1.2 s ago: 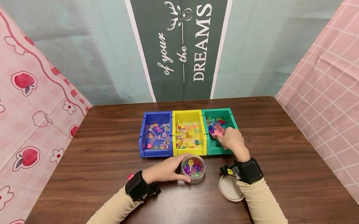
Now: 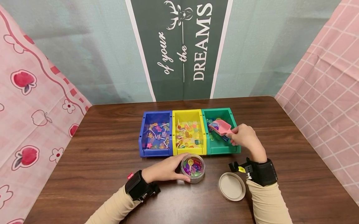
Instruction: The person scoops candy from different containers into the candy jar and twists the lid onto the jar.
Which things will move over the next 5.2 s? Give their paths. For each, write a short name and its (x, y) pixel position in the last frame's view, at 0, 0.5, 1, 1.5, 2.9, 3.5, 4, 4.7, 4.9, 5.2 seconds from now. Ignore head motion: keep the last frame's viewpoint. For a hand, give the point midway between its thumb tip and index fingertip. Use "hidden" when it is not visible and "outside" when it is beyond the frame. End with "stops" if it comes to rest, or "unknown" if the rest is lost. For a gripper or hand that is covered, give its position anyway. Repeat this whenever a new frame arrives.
pink plastic scoop: (223, 128) (225, 128) (226, 129) (226, 137) (213, 157) (212, 157) (215, 156) (235, 136) (232, 137) (229, 138)
right hand: (233, 137) (234, 136) (239, 137) (241, 145) (227, 163) (224, 159) (227, 158) (247, 139) (244, 138) (240, 137)

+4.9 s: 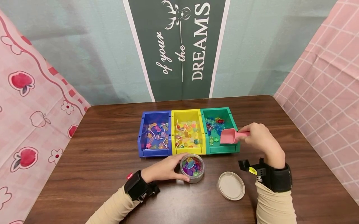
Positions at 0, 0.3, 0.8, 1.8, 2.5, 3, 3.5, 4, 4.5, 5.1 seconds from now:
pink plastic scoop: (231, 136) (228, 137) (223, 137) (220, 138) (218, 136) (218, 138) (215, 133) (216, 130) (218, 130) (222, 129)
right hand: (243, 138) (239, 137) (234, 137) (231, 139) (229, 145) (229, 146) (222, 143) (223, 140) (226, 141) (231, 136)

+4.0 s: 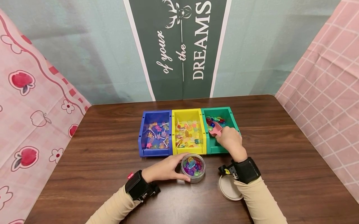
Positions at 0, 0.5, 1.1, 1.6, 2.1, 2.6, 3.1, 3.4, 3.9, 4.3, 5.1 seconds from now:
pink plastic scoop: (217, 130) (219, 130) (222, 129) (223, 128) (225, 131) (224, 140) (215, 152) (213, 155) (212, 155) (212, 155) (217, 154)
right hand: (224, 140) (226, 141) (232, 136) (234, 135) (240, 139) (240, 147) (230, 158) (227, 160) (225, 158) (225, 158) (230, 157)

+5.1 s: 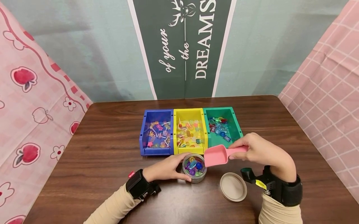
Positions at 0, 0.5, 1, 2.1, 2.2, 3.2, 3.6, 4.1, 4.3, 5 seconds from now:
pink plastic scoop: (219, 155) (231, 147) (230, 136) (226, 136) (225, 134) (225, 131) (222, 130) (222, 130) (222, 130) (224, 125)
right hand: (233, 159) (244, 152) (243, 141) (236, 136) (235, 135) (235, 140) (230, 140) (229, 141) (231, 141) (232, 133)

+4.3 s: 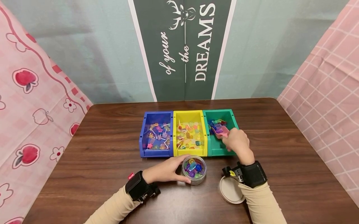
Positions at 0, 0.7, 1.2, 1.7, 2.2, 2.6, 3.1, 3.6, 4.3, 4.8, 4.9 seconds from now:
pink plastic scoop: (222, 132) (223, 127) (225, 126) (224, 128) (226, 130) (224, 138) (219, 150) (216, 159) stops
right hand: (230, 143) (231, 135) (234, 134) (236, 136) (239, 138) (239, 146) (235, 156) (231, 165) (227, 163) (229, 163) (230, 163)

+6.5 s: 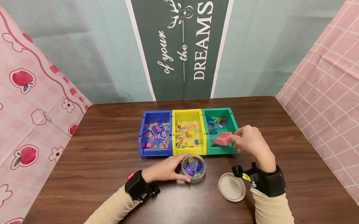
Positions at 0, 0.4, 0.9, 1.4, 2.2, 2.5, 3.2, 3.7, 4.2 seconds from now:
pink plastic scoop: (224, 139) (221, 140) (217, 139) (217, 136) (216, 130) (216, 130) (217, 129) (220, 127) (220, 126)
right hand: (235, 141) (231, 142) (228, 143) (226, 142) (224, 139) (225, 140) (225, 136) (230, 133) (230, 133)

